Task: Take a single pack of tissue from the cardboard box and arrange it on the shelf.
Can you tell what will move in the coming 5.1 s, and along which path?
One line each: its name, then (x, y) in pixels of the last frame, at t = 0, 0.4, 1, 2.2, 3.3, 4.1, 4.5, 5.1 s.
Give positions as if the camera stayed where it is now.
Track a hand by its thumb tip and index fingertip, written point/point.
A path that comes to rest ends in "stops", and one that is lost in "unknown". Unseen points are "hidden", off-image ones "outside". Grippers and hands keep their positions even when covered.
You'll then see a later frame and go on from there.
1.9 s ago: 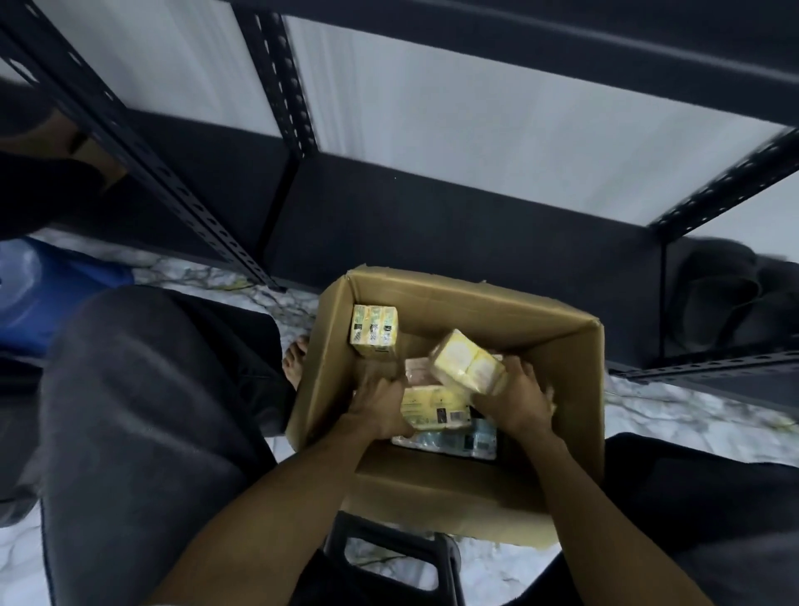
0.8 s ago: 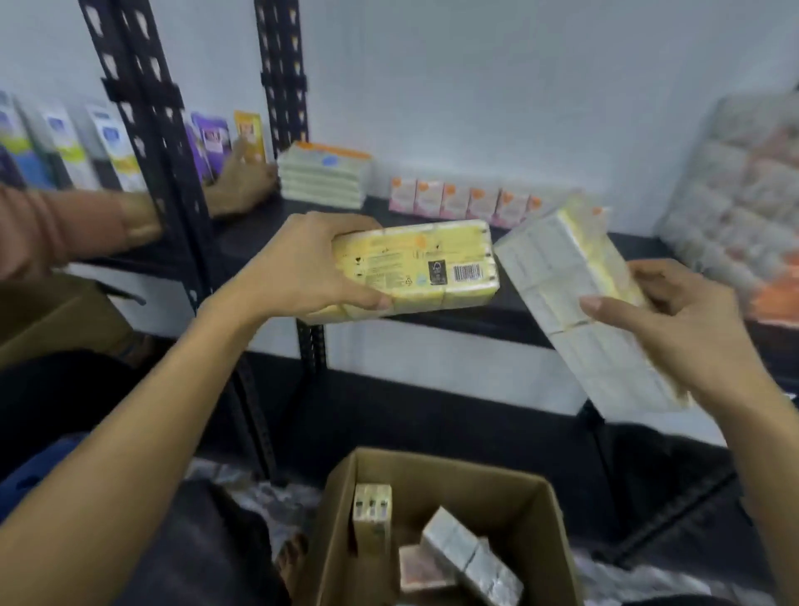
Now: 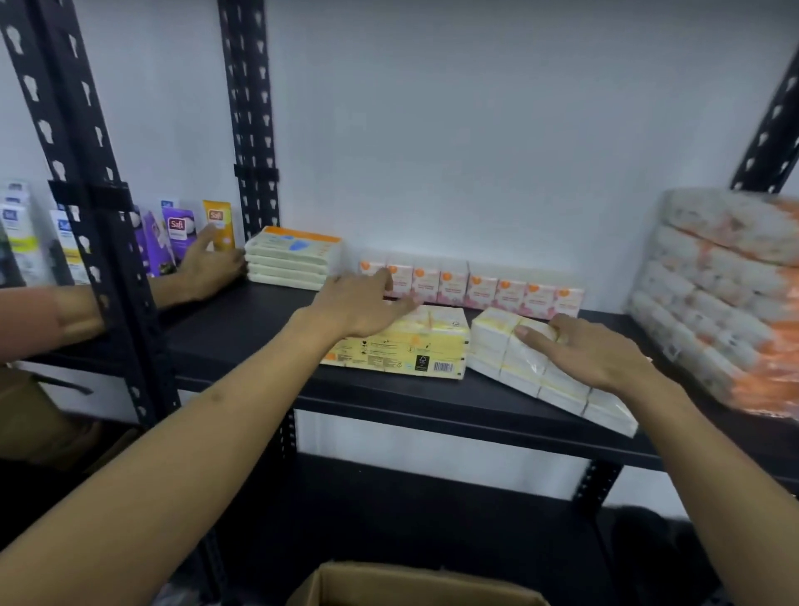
yellow tissue multipack: (393, 340) (393, 318) (396, 318) (393, 316) (394, 317) (409, 299) stops
yellow tissue multipack: (553, 370) (553, 360) (545, 344) (542, 344) (544, 341) (538, 313) (534, 309) (532, 310)
left hand: (421, 290)/(391, 290) (418, 319)/(393, 294) (416, 326)/(399, 293) (413, 326)/(399, 294) (414, 327)/(399, 293) (434, 303)/(421, 274) (432, 298)/(421, 268) (402, 271)/(350, 250)
right hand: (521, 325)/(548, 323) (518, 326)/(547, 316) (511, 336)/(535, 331) (505, 361)/(524, 297) (507, 355)/(537, 303) (502, 323)/(520, 286) (501, 316)/(516, 280) (540, 294)/(587, 276)

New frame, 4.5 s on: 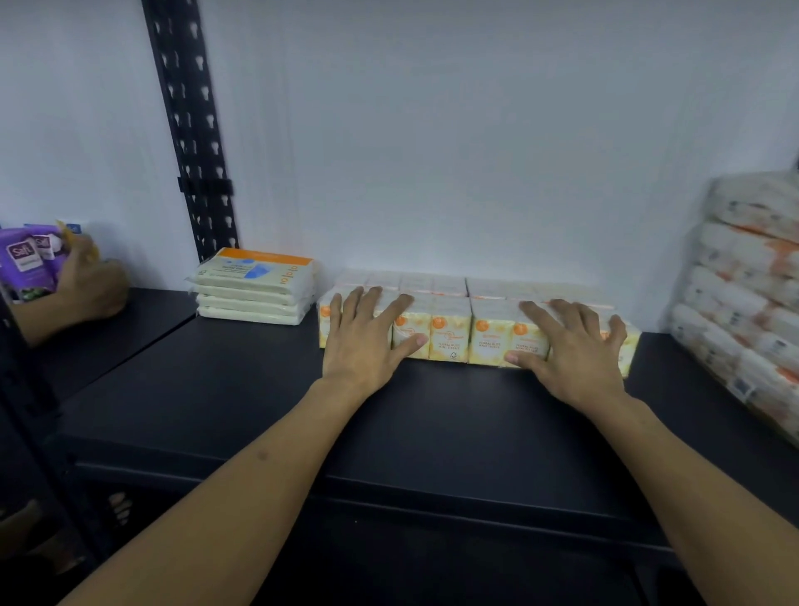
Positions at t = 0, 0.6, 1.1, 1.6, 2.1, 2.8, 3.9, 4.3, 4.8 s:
left hand: (422, 331)/(407, 293) (381, 299)/(317, 274) (381, 298)/(331, 281) (414, 308)/(385, 280) (317, 276)/(289, 258) (293, 285)/(262, 264) outside outside outside
right hand: (511, 349)/(528, 301) (562, 322)/(620, 292) (563, 336)/(614, 302) (519, 338)/(548, 294) (500, 347)/(511, 310) (500, 348)/(515, 307) outside outside outside

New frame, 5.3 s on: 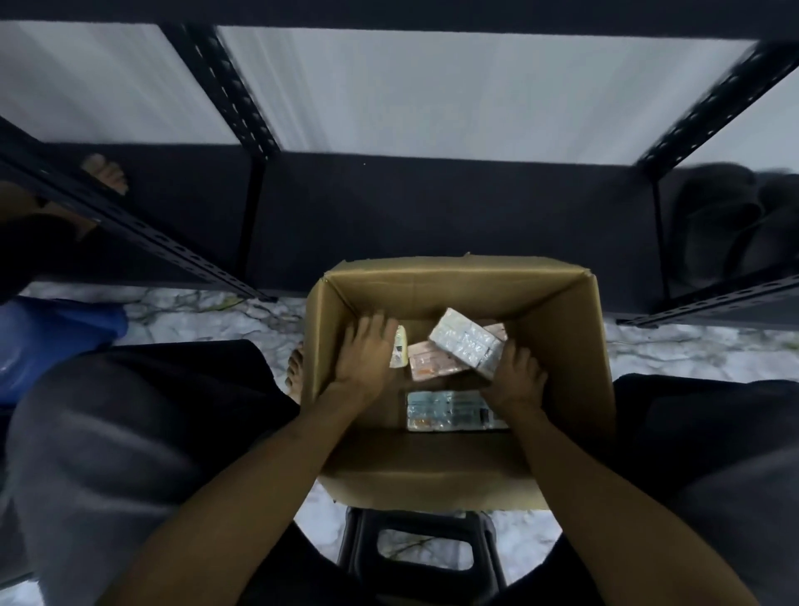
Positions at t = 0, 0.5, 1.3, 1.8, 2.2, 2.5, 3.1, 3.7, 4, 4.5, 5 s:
yellow tissue multipack: (388, 346) (396, 355) hidden hidden outside outside outside hidden hidden outside outside
blue tissue multipack: (476, 346) (471, 371) hidden hidden hidden hidden hidden hidden hidden hidden hidden
left hand: (384, 357)/(390, 317) (401, 360)/(376, 315) unknown
right hand: (486, 392)/(512, 350) (477, 391)/(495, 368) unknown

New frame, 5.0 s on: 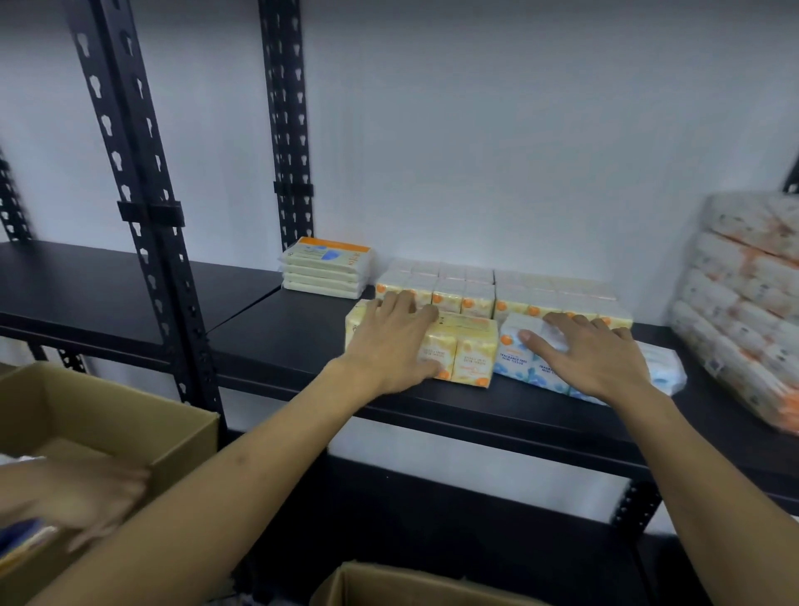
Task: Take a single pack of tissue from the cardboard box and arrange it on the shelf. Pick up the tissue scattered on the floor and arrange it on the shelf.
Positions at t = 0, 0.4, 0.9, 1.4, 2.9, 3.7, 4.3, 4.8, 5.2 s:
yellow tissue multipack: (421, 342) (424, 324) (426, 321) (421, 336) (428, 328) (426, 324) (428, 316) stops
blue tissue multipack: (589, 357) (588, 358) (587, 359) (588, 361) (568, 344) (566, 339) (571, 335) stops
left hand: (442, 363)/(440, 304) (470, 329)/(501, 278) (397, 299)/(371, 298) (456, 347)/(440, 288) (459, 336)/(447, 282) (474, 330)/(445, 285) (467, 428)/(450, 386) outside/(403, 576) outside
right hand: (528, 331)/(546, 316) (527, 331)/(547, 317) (527, 332)/(546, 317) (515, 350)/(538, 316) (541, 355)/(560, 291) (540, 351)/(591, 298) (528, 445)/(557, 416) outside outside

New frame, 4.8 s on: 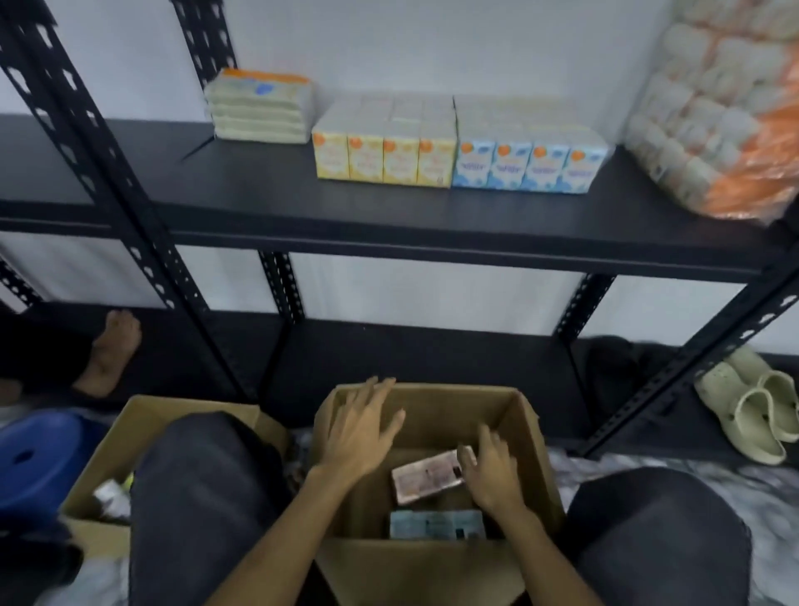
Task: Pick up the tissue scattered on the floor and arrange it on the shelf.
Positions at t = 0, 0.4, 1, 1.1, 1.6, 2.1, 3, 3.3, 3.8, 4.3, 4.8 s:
blue tissue multipack: (437, 525) (437, 525) (430, 516) (430, 517) (436, 528) (459, 531) (430, 504) (387, 446) (323, 189) (372, 159) (390, 173)
pink tissue multipack: (433, 475) (433, 475) (433, 475) (433, 475) (436, 475) (440, 495) (464, 472) (465, 449) (542, 234) (545, 186) (560, 187)
left hand: (401, 409)/(389, 377) (402, 513)/(391, 488) (407, 531)/(399, 511) (408, 530)/(400, 509) (419, 508)/(397, 529) (433, 528)/(420, 527) (420, 521)/(412, 505) (373, 460)/(368, 415) (257, 226)/(252, 156) (310, 202)/(306, 123) (411, 179)/(387, 125)
right hand: (459, 450)/(473, 430) (441, 539)/(448, 517) (438, 512)/(450, 494) (443, 510)/(455, 489) (443, 497)/(443, 457) (453, 497)/(451, 479) (467, 468)/(473, 475) (471, 440)/(471, 447) (570, 235)/(556, 234) (557, 199)/(563, 169) (541, 148)/(557, 145)

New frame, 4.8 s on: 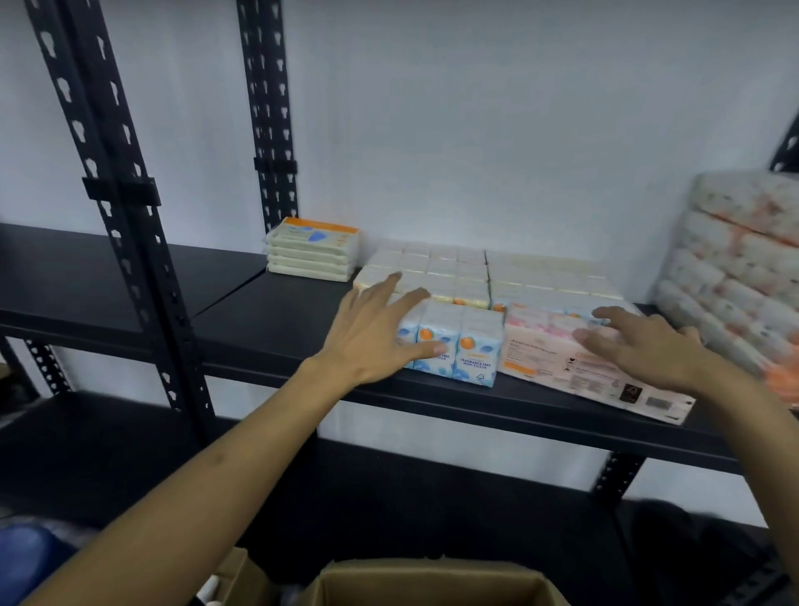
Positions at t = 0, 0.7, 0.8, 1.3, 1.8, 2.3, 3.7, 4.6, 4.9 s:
blue tissue multipack: (423, 340) (415, 330) (417, 331) (417, 328) stops
pink tissue multipack: (597, 362) (587, 353) (587, 352) (582, 344) (577, 349) (574, 350) (578, 340) (578, 342) (581, 347)
left hand: (443, 345)/(424, 289) (444, 337)/(420, 289) (457, 340)/(427, 283) (457, 350)/(441, 287) (449, 328)/(417, 258) (391, 288)/(375, 282) (476, 342)/(451, 295) (480, 349)/(463, 289) (481, 349)/(464, 275)
right hand: (576, 328)/(590, 319) (547, 360)/(585, 321) (543, 360)/(577, 301) (546, 370)/(553, 301) (565, 340)/(592, 274) (594, 332)/(607, 308) (521, 353)/(538, 297) (519, 360)/(534, 297) (527, 364)/(555, 287)

